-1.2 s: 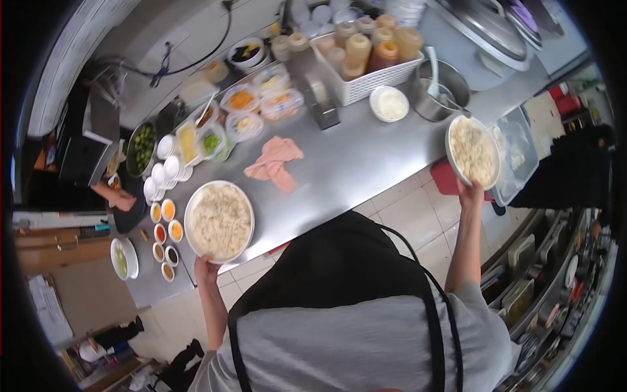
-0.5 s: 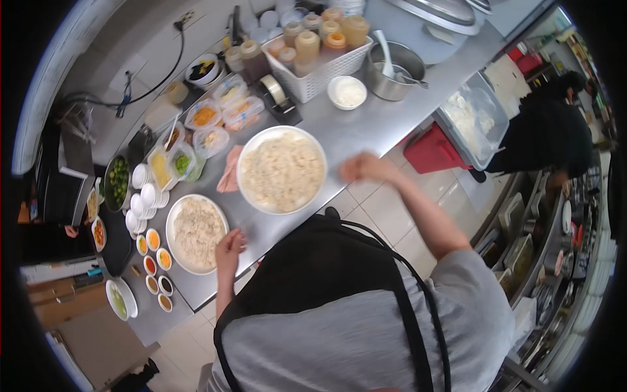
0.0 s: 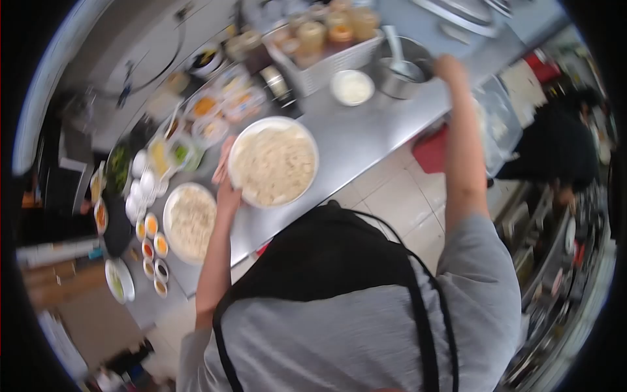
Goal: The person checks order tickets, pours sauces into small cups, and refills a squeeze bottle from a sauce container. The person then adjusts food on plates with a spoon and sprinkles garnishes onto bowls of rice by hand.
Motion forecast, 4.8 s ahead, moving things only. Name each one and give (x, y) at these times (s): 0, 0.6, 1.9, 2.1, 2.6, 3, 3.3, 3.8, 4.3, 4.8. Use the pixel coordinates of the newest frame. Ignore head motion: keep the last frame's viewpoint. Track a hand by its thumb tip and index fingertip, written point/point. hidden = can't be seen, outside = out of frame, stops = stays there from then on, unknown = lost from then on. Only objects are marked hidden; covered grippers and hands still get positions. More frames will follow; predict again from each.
metal spoon: (423, 73) (249, 152) (401, 57) hidden hidden hidden hidden hidden hidden hidden
left hand: (239, 184)/(237, 164) (225, 173)/(224, 165) (179, 236)/(174, 227) (176, 254)/(171, 246) (163, 262)/(161, 256) (159, 251)/(156, 244) (164, 247)/(163, 240) (174, 239)/(171, 228) (164, 262)/(161, 255) (164, 265)/(161, 259)
right hand: (435, 63)/(439, 63) (278, 146)/(264, 147) (399, 47)/(399, 40) (244, 62)/(241, 56) (202, 107)/(202, 107) (205, 101)/(202, 101) (226, 114)/(223, 110) (246, 134)/(243, 131) (207, 107)/(206, 106) (168, 142)/(165, 140)

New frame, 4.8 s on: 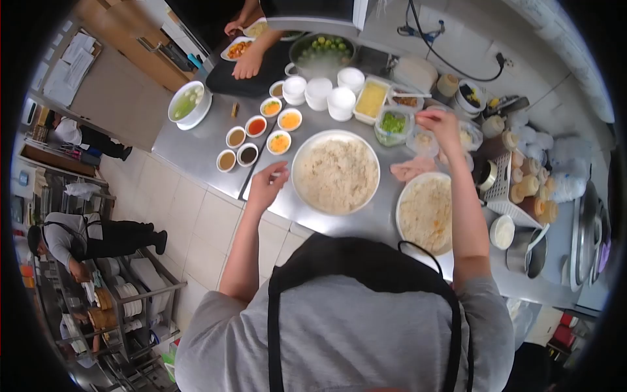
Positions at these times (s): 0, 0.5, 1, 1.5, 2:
pink cloth: (413, 168) (413, 168) (404, 171) (408, 183) (482, 272)
left hand: (287, 171)/(285, 162) (281, 185)/(280, 174) (287, 181)/(288, 169) (392, 159)/(404, 147) (487, 251)/(486, 256)
right hand: (419, 119)/(418, 113) (338, 142)/(336, 139) (408, 154)/(410, 151) (424, 176)/(423, 165) (459, 272)/(463, 264)

